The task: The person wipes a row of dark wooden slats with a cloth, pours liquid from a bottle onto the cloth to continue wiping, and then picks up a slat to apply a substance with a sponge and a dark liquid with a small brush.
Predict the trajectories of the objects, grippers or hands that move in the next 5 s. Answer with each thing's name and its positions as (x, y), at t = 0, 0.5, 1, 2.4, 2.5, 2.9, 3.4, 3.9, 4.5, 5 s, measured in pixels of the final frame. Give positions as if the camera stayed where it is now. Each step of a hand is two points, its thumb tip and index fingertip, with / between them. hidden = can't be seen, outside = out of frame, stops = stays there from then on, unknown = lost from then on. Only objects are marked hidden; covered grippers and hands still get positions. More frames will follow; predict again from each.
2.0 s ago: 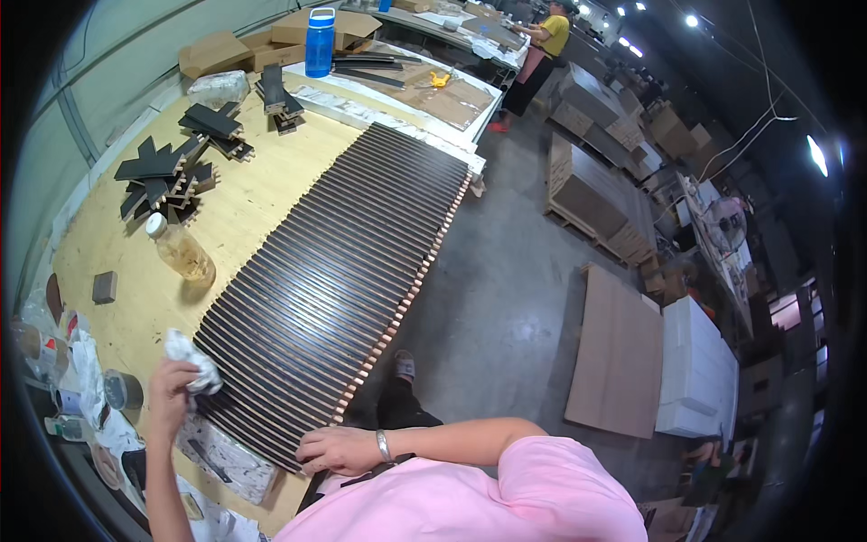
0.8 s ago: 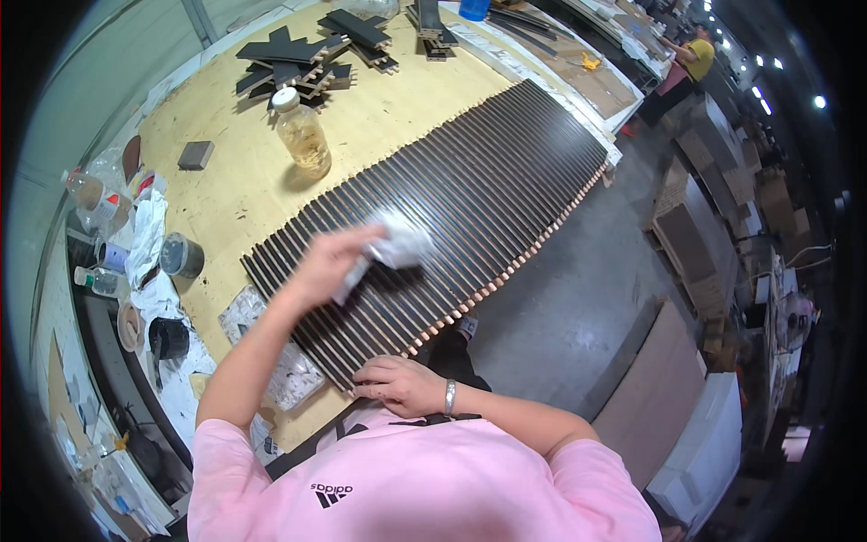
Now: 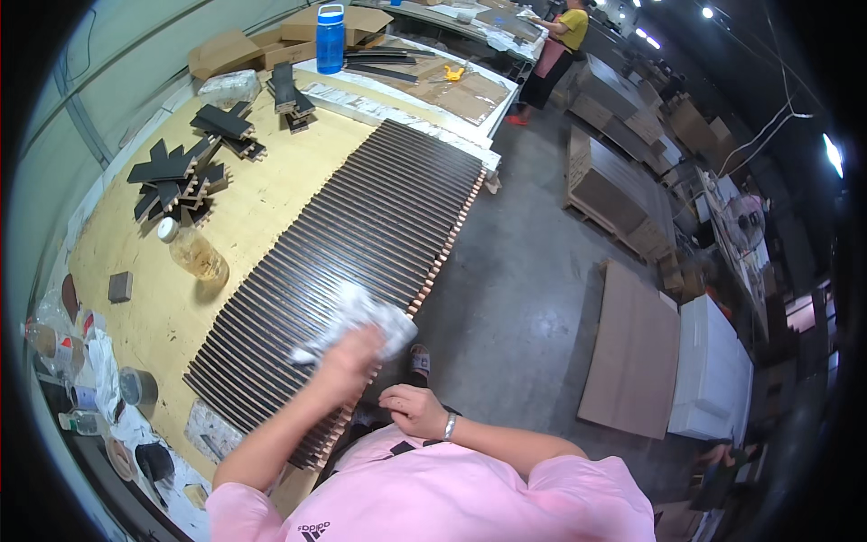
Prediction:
white cloth: (358, 322) (300, 255) (249, 278) (369, 158) (373, 157) (411, 173) (441, 172) (440, 172) (466, 206) (499, 216)
left hand: (367, 360)/(385, 341) (280, 268)/(287, 237) (249, 290)/(245, 267) (381, 180)/(382, 162) (378, 176)/(377, 155) (415, 192)/(421, 170) (439, 181)/(450, 162) (451, 185)/(461, 168) (480, 208)/(488, 200) (482, 198)/(486, 192)
right hand: (395, 410)/(384, 406) (441, 337)/(437, 335) (459, 203)/(453, 194) (447, 169)/(451, 154) (447, 169)/(452, 155) (446, 170)/(450, 154) (471, 182)/(478, 163) (470, 189)/(478, 167) (482, 186)/(477, 173) (479, 193)/(478, 170)

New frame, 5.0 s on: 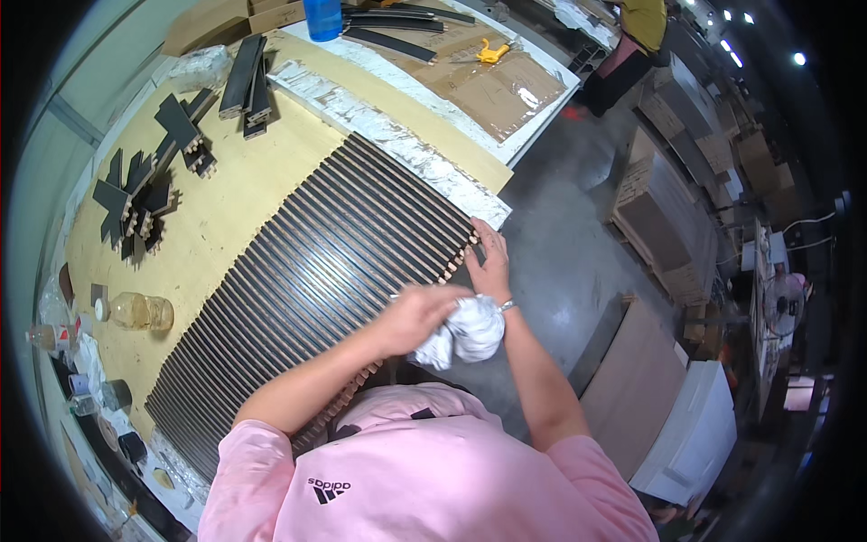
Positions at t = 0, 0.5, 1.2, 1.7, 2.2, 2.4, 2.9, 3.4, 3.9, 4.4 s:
white cloth: (463, 329) (337, 205) (325, 212) (314, 240) (334, 276) (259, 254) (213, 284) (323, 358) (225, 362) (236, 383)
left hand: (447, 299)/(459, 283) (346, 233)/(355, 207) (327, 247)/(337, 220) (318, 278)/(321, 247) (334, 306)/(338, 275) (273, 279)/(270, 255) (225, 300)/(222, 281) (333, 380)/(331, 360) (199, 358)/(205, 349) (220, 261)/(213, 246)
right hand: (469, 252)/(476, 220) (469, 251)/(474, 219) (463, 253)/(471, 221) (462, 244)/(473, 216) (419, 226)/(437, 193) (423, 225)/(439, 192) (421, 222)/(436, 189) (419, 221)/(435, 190) (417, 215)/(436, 184) (379, 379)/(390, 359)

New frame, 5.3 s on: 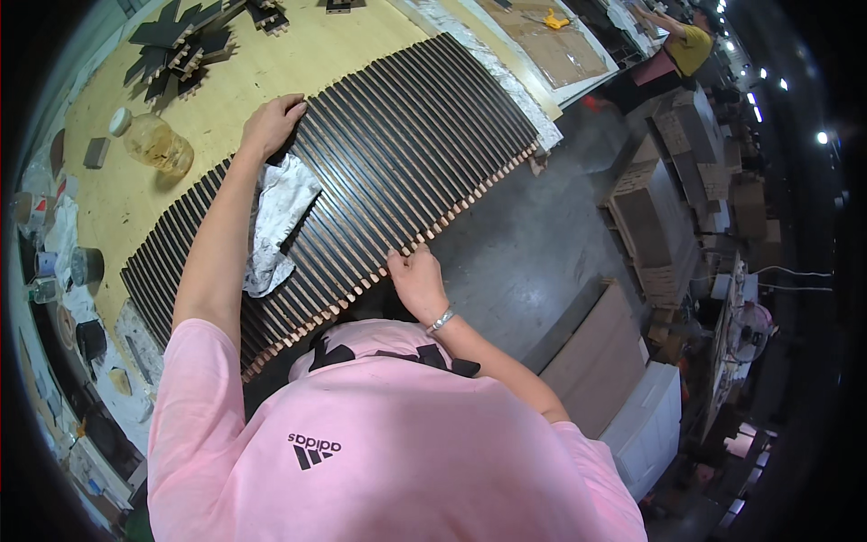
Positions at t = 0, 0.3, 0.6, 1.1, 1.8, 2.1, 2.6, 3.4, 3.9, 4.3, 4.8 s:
white cloth: (279, 220) (279, 220) (279, 220) (279, 220) (279, 220) (279, 220) (279, 220) (257, 211) (261, 136) (290, 112) (425, 162)
right hand: (391, 251)/(407, 261) (387, 254)/(401, 267) (380, 254)/(395, 267) (384, 252)/(396, 266) (383, 254)/(402, 261) (386, 253)/(399, 264) (386, 255)/(397, 261) (389, 263)/(396, 260) (426, 283)/(424, 279) (490, 323)/(488, 326) (544, 236)/(540, 235)

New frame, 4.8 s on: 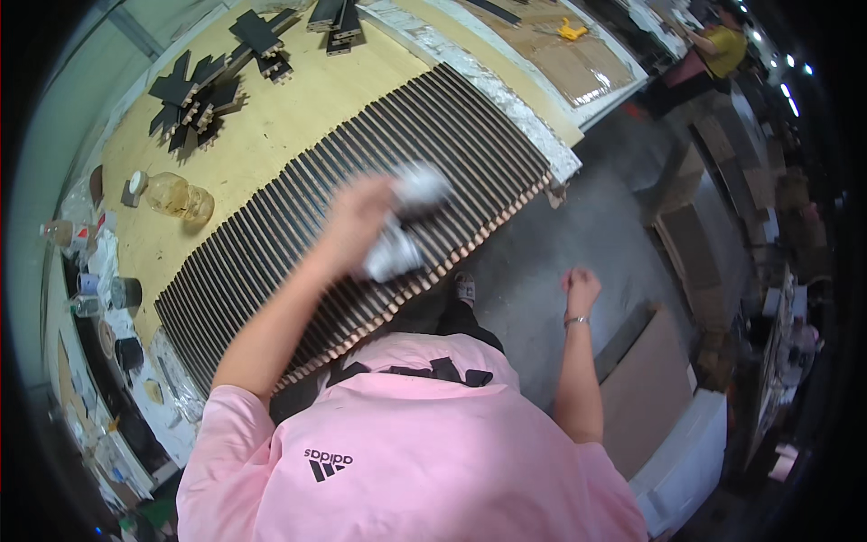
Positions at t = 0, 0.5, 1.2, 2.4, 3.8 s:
white cloth: (404, 217) (424, 186) (438, 125) (309, 235) (312, 232)
dark wooden slat with dowels: hidden (496, 118) (496, 118) (496, 118) (521, 93)
long white stained board: (488, 79) (487, 78) (479, 76) (465, 60) (465, 32)
left hand: (388, 217)/(394, 202) (422, 178)/(423, 161) (459, 139)/(463, 116) (322, 243)/(318, 218) (323, 235)/(320, 213)
right hand: (571, 271)/(567, 270) (509, 120)/(507, 101) (505, 120)/(494, 103) (485, 115)/(489, 92) (522, 84)/(508, 94)

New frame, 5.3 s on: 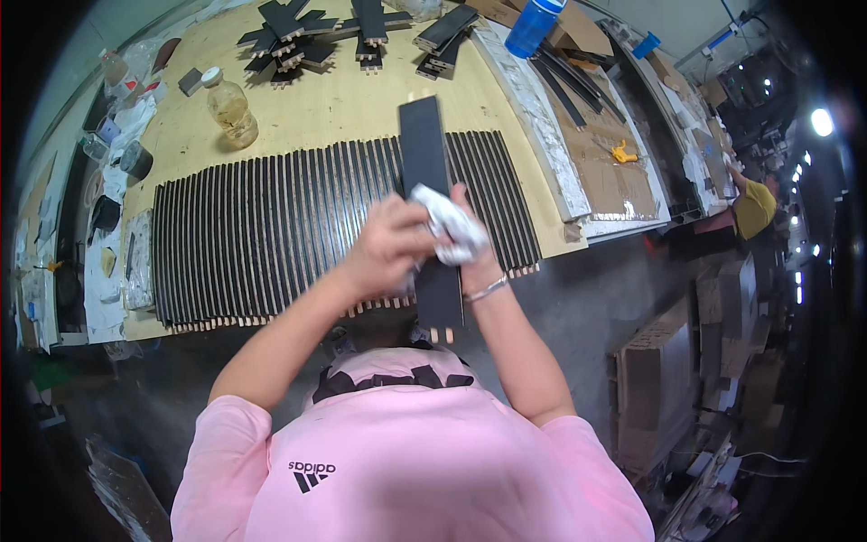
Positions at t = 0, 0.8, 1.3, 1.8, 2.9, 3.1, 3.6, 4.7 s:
white cloth: (447, 228) (431, 239) (444, 293) (418, 197) (354, 237) (341, 230) (466, 261) (417, 253)
dark wooden slat with dowels: (431, 214) (431, 224) (480, 182) (430, 250) (401, 232) (447, 238) (492, 187) (424, 255)
left hand: (419, 244)/(441, 228) (424, 272)/(445, 258) (419, 320)/(449, 310) (417, 223)/(436, 186) (369, 197)/(363, 187) (345, 179)/(348, 183) (448, 296)/(471, 264) (425, 268)/(426, 260)
right hand: (460, 185)/(418, 202) (467, 195)/(423, 205) (512, 170)/(462, 173) (456, 223)/(425, 223) (396, 302)/(425, 251) (447, 267)/(437, 244) (515, 192)/(467, 184) (446, 244)/(408, 257)

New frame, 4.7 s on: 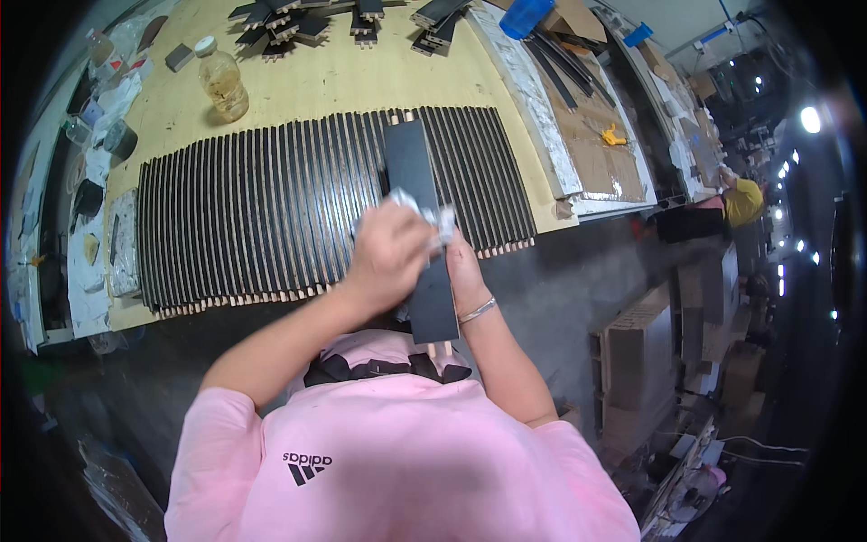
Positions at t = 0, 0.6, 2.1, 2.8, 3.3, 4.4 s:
white cloth: (420, 224) (411, 259) (303, 199) (293, 200) (293, 200) (364, 211)
dark wooden slat with dowels: (423, 228) (476, 193) (436, 241) (488, 195) (477, 209) (506, 205)
left hand: (427, 240)/(428, 232) (401, 273)/(409, 258) (298, 136)/(293, 123) (437, 281)/(449, 276) (444, 302)/(441, 273) (365, 256)/(386, 241)
right hand: (445, 216)/(407, 230) (506, 178)/(459, 182) (476, 240)/(419, 262) (529, 190)/(469, 189) (507, 192)/(470, 190) (552, 194)/(486, 194)

